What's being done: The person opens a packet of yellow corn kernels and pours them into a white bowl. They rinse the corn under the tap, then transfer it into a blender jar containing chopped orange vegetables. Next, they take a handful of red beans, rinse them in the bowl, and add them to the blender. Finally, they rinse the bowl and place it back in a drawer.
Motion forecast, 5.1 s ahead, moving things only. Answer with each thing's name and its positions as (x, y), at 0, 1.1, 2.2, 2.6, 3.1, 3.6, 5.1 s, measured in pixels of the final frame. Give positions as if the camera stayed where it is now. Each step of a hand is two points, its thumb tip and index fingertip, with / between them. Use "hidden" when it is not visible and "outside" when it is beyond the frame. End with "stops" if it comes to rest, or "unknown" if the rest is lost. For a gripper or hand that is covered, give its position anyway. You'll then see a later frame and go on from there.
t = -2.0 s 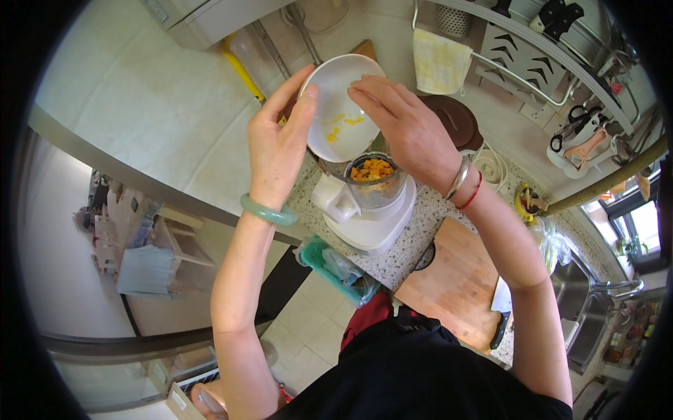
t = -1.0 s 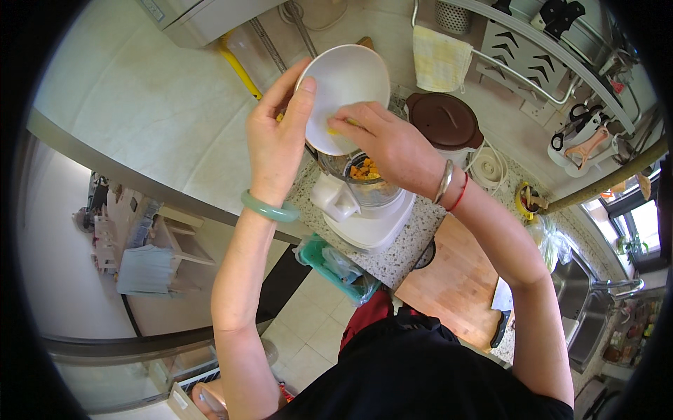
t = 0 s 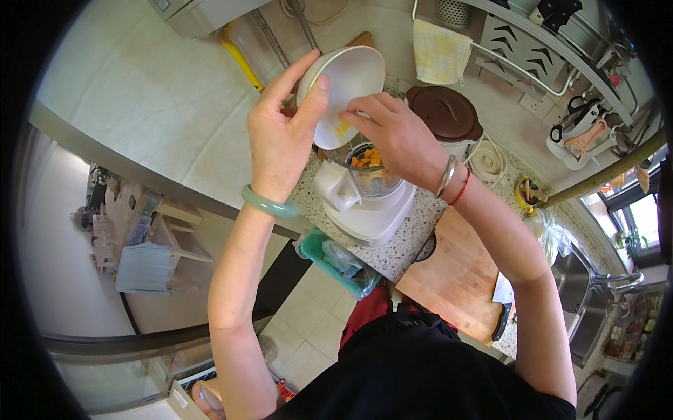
white bowl: (342, 97) (347, 93) (336, 78) (313, 68) (303, 74) (337, 73) (317, 69)
left hand: (326, 81)/(315, 58) (332, 76)/(321, 55) (302, 63)/(293, 44) (277, 59)/(267, 39) (259, 67)/(254, 50) (293, 63)/(285, 41) (258, 72)/(277, 60)
right hand: (375, 134)/(350, 118) (382, 150)/(369, 143) (360, 101)/(353, 130) (375, 100)/(379, 109) (354, 86)/(364, 120) (348, 87)/(349, 120) (389, 73)/(386, 55)

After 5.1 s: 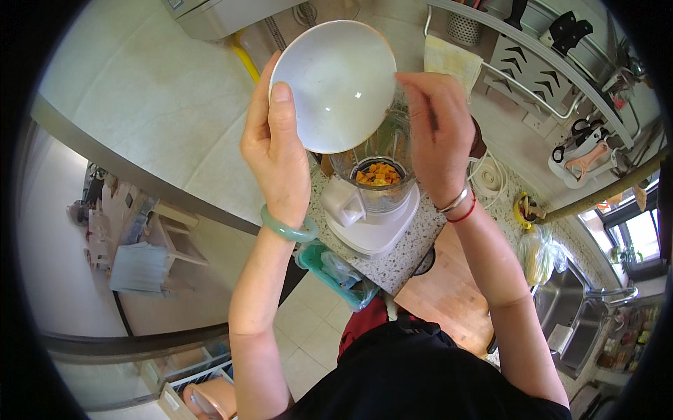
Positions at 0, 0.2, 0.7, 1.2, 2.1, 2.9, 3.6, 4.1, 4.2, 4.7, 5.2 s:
white bowl: (333, 86) (343, 90) (352, 94) (331, 96) (328, 98) (444, 175) (457, 281) (454, 282) (454, 281) (456, 287) (456, 287)
left hand: (273, 86)/(291, 73) (291, 87)/(293, 66) (304, 88)/(297, 62) (283, 88)/(285, 72) (282, 92)/(271, 70) (362, 151)/(377, 126) (441, 270)/(443, 271) (439, 270)/(436, 266) (438, 271)/(433, 263) (320, 181)/(332, 130) (313, 127)/(331, 99)
right hand: (405, 93)/(402, 75) (365, 109)/(351, 66) (357, 163)/(346, 143) (385, 143)/(377, 138) (377, 147)/(383, 142) (451, 196)/(448, 223) (509, 257)/(492, 256) (496, 244)/(477, 243) (484, 230)/(465, 229) (402, 110)/(391, 99) (384, 119)/(385, 116)

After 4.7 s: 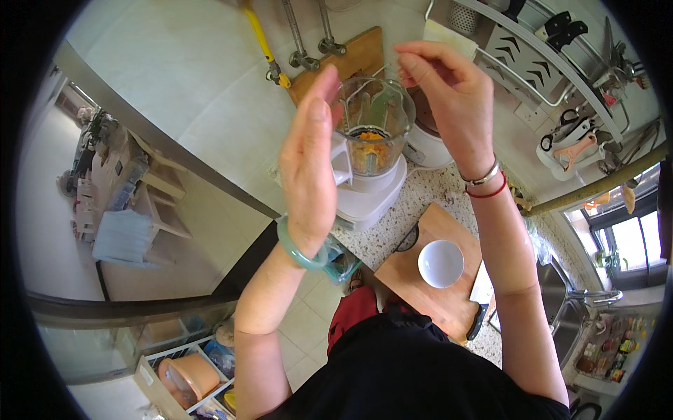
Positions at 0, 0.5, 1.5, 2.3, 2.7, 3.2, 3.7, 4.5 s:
left hand: (318, 108)/(334, 75) (317, 68)/(334, 56) (261, 160)/(303, 128) outside outside outside outside outside
right hand: (400, 66)/(391, 56) (382, 78)/(382, 78) (377, 113)/(333, 121) (207, 407)/(208, 410) outside (214, 418)/(216, 419) (205, 418)/outside (191, 414)/(192, 413)

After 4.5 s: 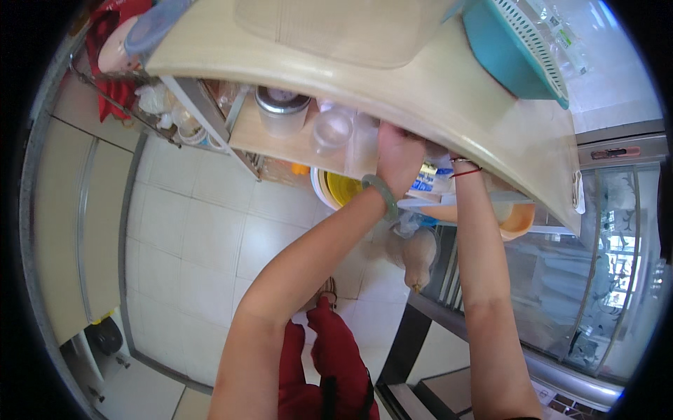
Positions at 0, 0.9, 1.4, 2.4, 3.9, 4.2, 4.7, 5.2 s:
handful of red beans: hidden hidden hidden (444, 218) outside outside outside outside
left hand: (427, 127)/(422, 108) (429, 141)/(423, 122) (417, 138)/(417, 120) (415, 184)/(439, 180) outside outside outside outside
right hand: (476, 105)/(468, 99) (467, 171)/(459, 164) (473, 137)/(466, 131) (468, 208)/(465, 200) outside outside outside outside

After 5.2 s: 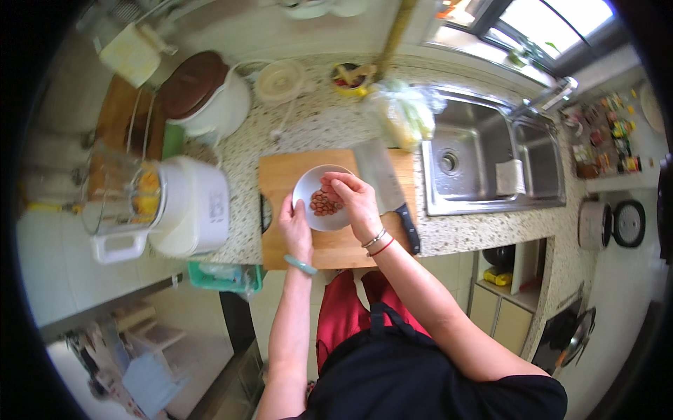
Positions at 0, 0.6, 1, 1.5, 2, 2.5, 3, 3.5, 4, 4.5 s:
white bowl: (324, 197) (508, 140) (524, 129) (522, 122) (517, 129) stops
handful of red beans: (325, 202) (491, 147) (505, 136) (505, 127) (510, 137) (505, 142) (505, 138) (506, 137) (504, 140) (494, 142)
left hand: (302, 199)/(301, 188) (473, 139)/(468, 130) (491, 128)/(487, 121) (492, 121)/(487, 114) (489, 128)/(487, 119) (490, 130)/(487, 120) (493, 129)/(488, 120) (491, 128)/(486, 120) (489, 133)/(484, 124) (479, 138)/(473, 127)
right hand: (337, 179)/(329, 175) (537, 124)/(534, 134) (536, 108)/(532, 115) (525, 123)/(524, 114) (514, 133)/(510, 128) (505, 137)/(500, 133) (504, 139)/(500, 133) (530, 117)/(525, 115) (542, 117)/(537, 112) (516, 128)/(513, 121)

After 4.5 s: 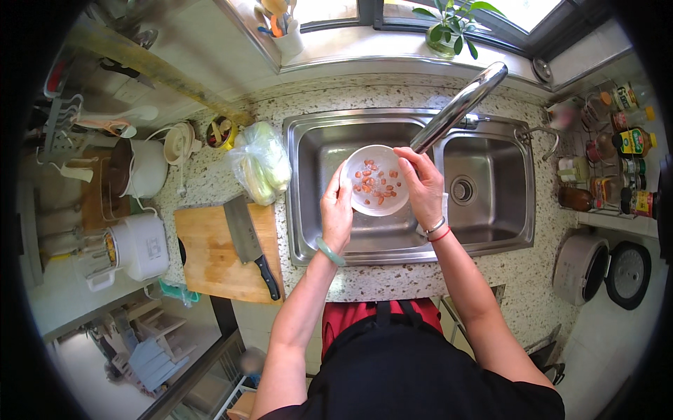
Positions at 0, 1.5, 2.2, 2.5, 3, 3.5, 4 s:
handful of red beans: (374, 183) (361, 184) (362, 187) (362, 192) (360, 199) hidden hidden
left hand: (348, 181)/(349, 164) (340, 182)/(341, 166) (341, 183)/(343, 169) (346, 182)/(346, 166) (341, 180)/(343, 164) (338, 181)/(342, 167) (336, 189)/(341, 176)
right hand: (401, 164)/(399, 153) (357, 180)/(363, 163) (350, 192)/(359, 173) (354, 188)/(360, 178) (353, 200)/(360, 197) (345, 214)/(358, 209) (347, 213)/(360, 219)

